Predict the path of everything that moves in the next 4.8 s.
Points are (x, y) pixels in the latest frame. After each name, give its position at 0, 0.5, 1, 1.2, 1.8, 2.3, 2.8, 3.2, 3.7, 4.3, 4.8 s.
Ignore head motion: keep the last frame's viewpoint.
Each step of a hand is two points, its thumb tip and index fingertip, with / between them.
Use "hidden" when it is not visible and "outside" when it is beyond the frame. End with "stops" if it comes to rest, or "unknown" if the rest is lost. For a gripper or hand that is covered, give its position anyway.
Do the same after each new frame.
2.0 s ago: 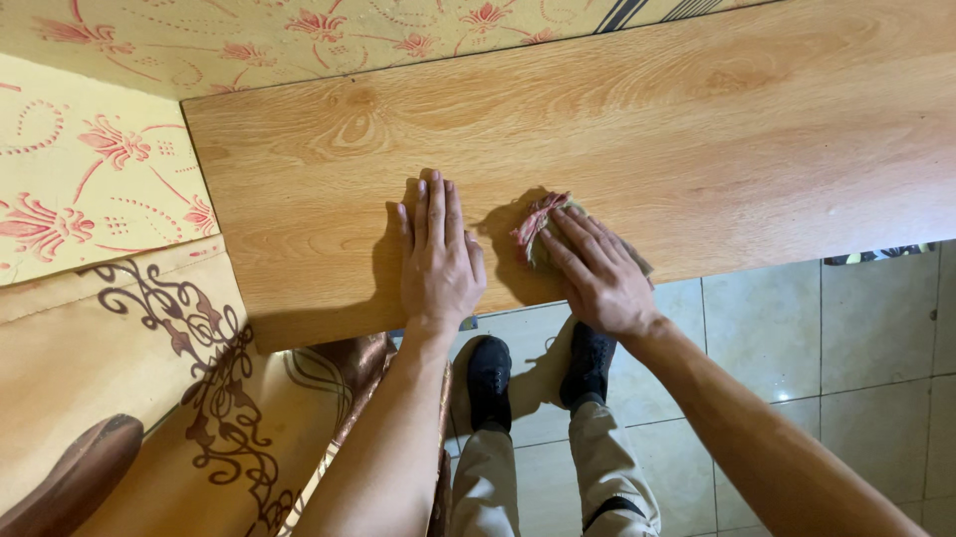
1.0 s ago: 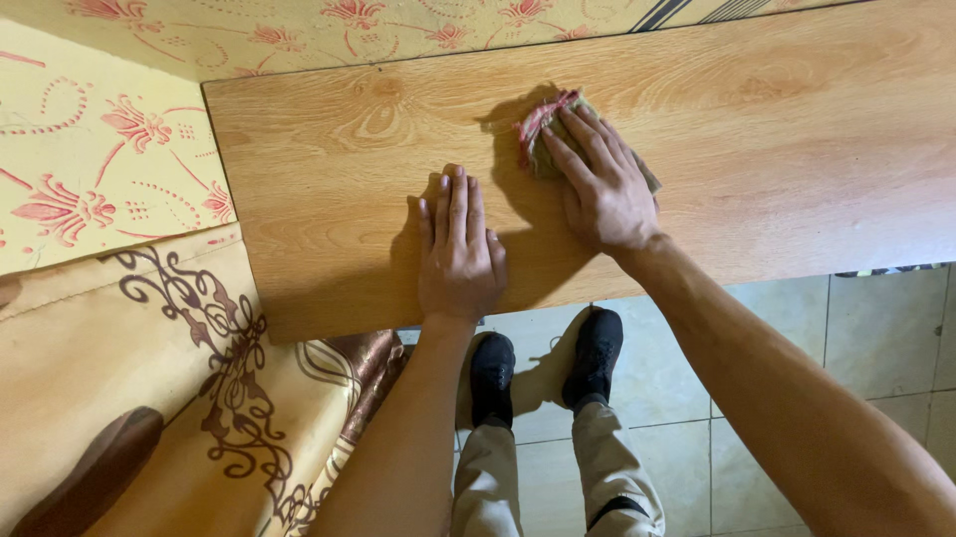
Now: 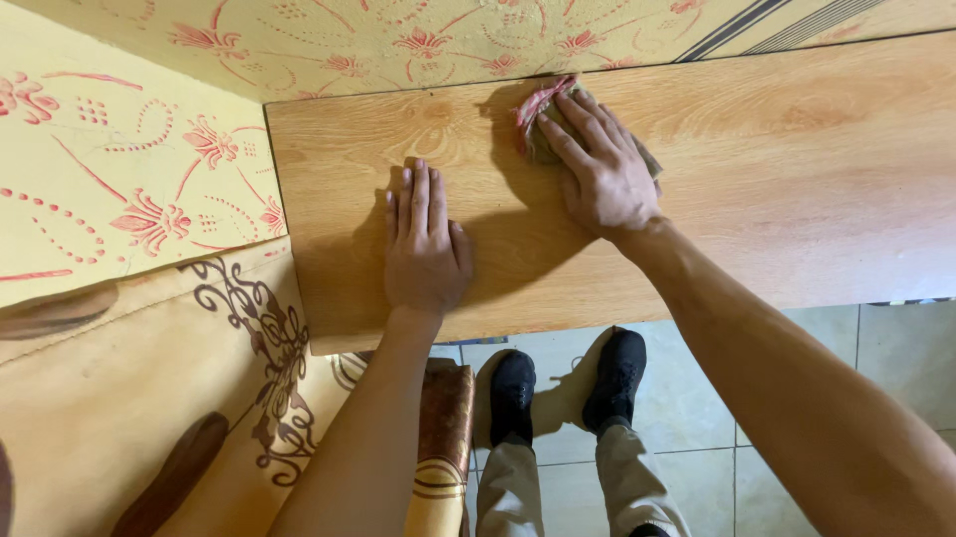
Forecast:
olive cleaning rag with pink edge: (571, 125) (565, 137) (521, 166) (542, 150) (526, 169) (501, 160) (523, 131) (521, 204) (509, 183) (529, 191) (544, 236)
left hand: (453, 225)/(431, 170) (454, 224)/(430, 170) (452, 225)/(429, 167) (452, 225)/(430, 169) (453, 224)/(431, 169) (454, 225)/(430, 169) (454, 224)/(431, 168) (455, 226)/(433, 171) (456, 230)/(434, 178) (452, 269)/(432, 222) (451, 269)/(431, 221)
right hand: (566, 158)/(546, 115) (572, 170)/(545, 130) (527, 200)/(492, 164) (546, 184)/(516, 147) (527, 207)/(498, 166) (497, 201)/(470, 159) (518, 171)/(495, 124) (521, 239)/(494, 197) (510, 221)/(481, 180) (530, 223)/(501, 187) (546, 265)/(516, 234)

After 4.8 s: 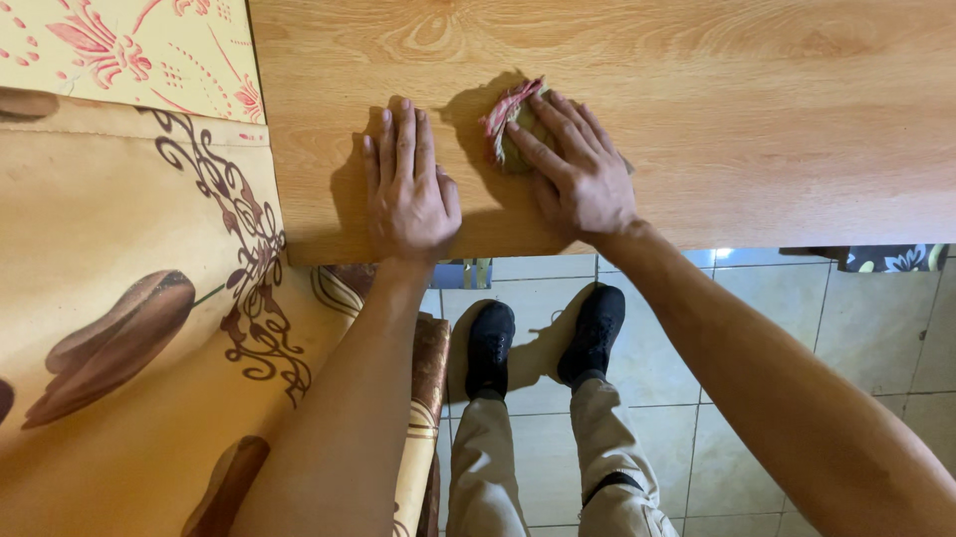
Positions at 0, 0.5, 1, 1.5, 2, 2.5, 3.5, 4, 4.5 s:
olive cleaning rag with pink edge: (541, 128) (509, 165) (523, 141) (550, 147) (520, 169) (513, 100) (484, 68) outside (485, 22)
left hand: (438, 166)/(419, 107) (441, 173)/(422, 109) (442, 175)/(423, 108) (442, 169)/(422, 105) (446, 167)/(423, 103) (444, 166)/(423, 105) (392, 109)/(362, 42) stops
right hand: (540, 165)/(512, 122) (510, 199)/(481, 162) (516, 177)/(490, 137) (549, 186)/(521, 145) (526, 208)/(492, 167) (512, 147)/(483, 95) (487, 115)/(456, 63) (473, 41)/outside (495, 64)/(452, 20)

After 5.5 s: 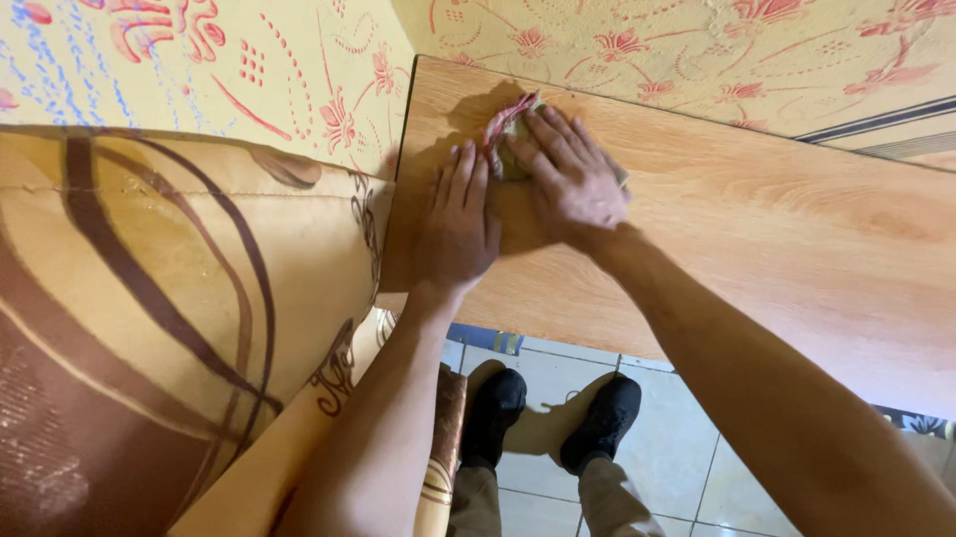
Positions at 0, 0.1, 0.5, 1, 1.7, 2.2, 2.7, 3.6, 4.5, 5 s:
olive cleaning rag with pink edge: (536, 143) (520, 161) (546, 128) (511, 141) (489, 100) (450, 132) (497, 134) (507, 230) (542, 248) (515, 241)
left hand: (490, 199)/(480, 152) (471, 209)/(458, 161) (440, 235)/(427, 189) (442, 236)/(425, 187) (446, 236)/(427, 187) (446, 233)/(427, 185) (445, 231)/(426, 183) (450, 239)/(430, 182) stops
right hand: (532, 167)/(511, 131) (524, 195)/(501, 155) (548, 165)/(528, 125) (521, 177)/(487, 143) (500, 141)/(472, 104) (448, 171)/(424, 136) (496, 167)/(468, 132) (496, 261)/(482, 221) (536, 278)/(518, 239) (508, 277)/(490, 235)

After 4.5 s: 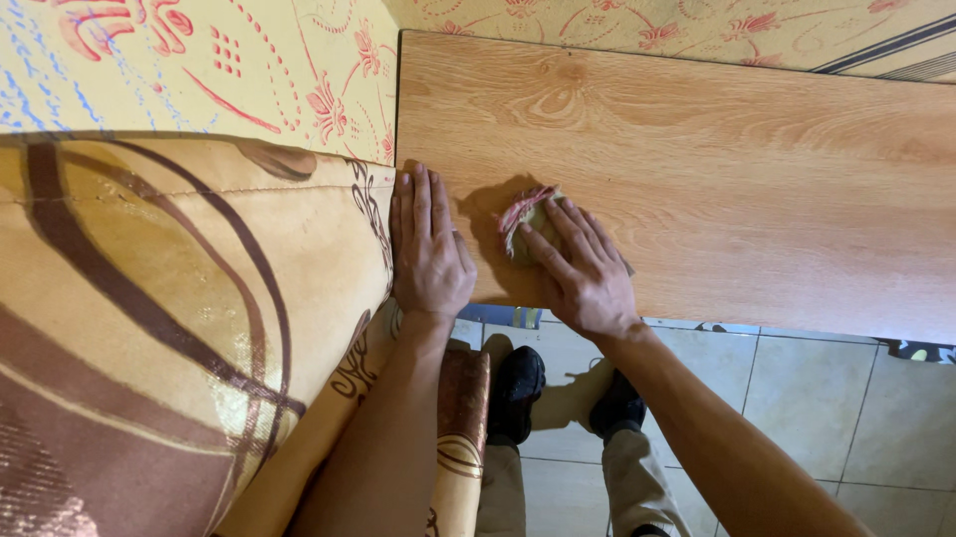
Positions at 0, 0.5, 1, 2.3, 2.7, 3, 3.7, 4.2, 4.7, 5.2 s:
olive cleaning rag with pink edge: (550, 231) (521, 226) (517, 161) (486, 92) (479, 101) (454, 80) (494, 96) (528, 130) (526, 156) (536, 124)
right hand: (546, 262)/(524, 224) (518, 264)/(495, 223) (513, 198)/(492, 155) (489, 128)/(461, 94) (485, 139)/(449, 108) (459, 112)/(423, 82) (499, 128)/(466, 91) (533, 162)/(501, 131) (527, 186)/(501, 158) (539, 157)/(509, 123)

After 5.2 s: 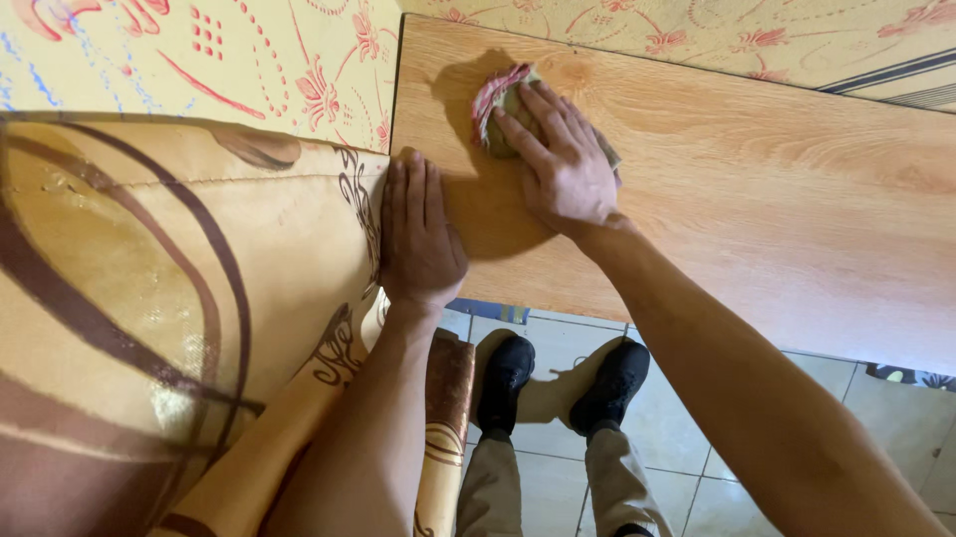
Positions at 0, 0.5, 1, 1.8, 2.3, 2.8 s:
olive cleaning rag with pink edge: (527, 115) (573, 125) (566, 193) (576, 180) (573, 233) (554, 225)
left hand: (438, 219)/(428, 164) (449, 224)/(440, 175) (476, 208)/(476, 174) (487, 209)/(486, 159) (490, 214)/(485, 158) (494, 214)/(487, 157)
right hand: (529, 150)/(499, 112) (572, 163)/(545, 122) (564, 221)/(540, 191) (572, 216)/(552, 175) (568, 266)/(550, 228) (552, 260)/(531, 219)

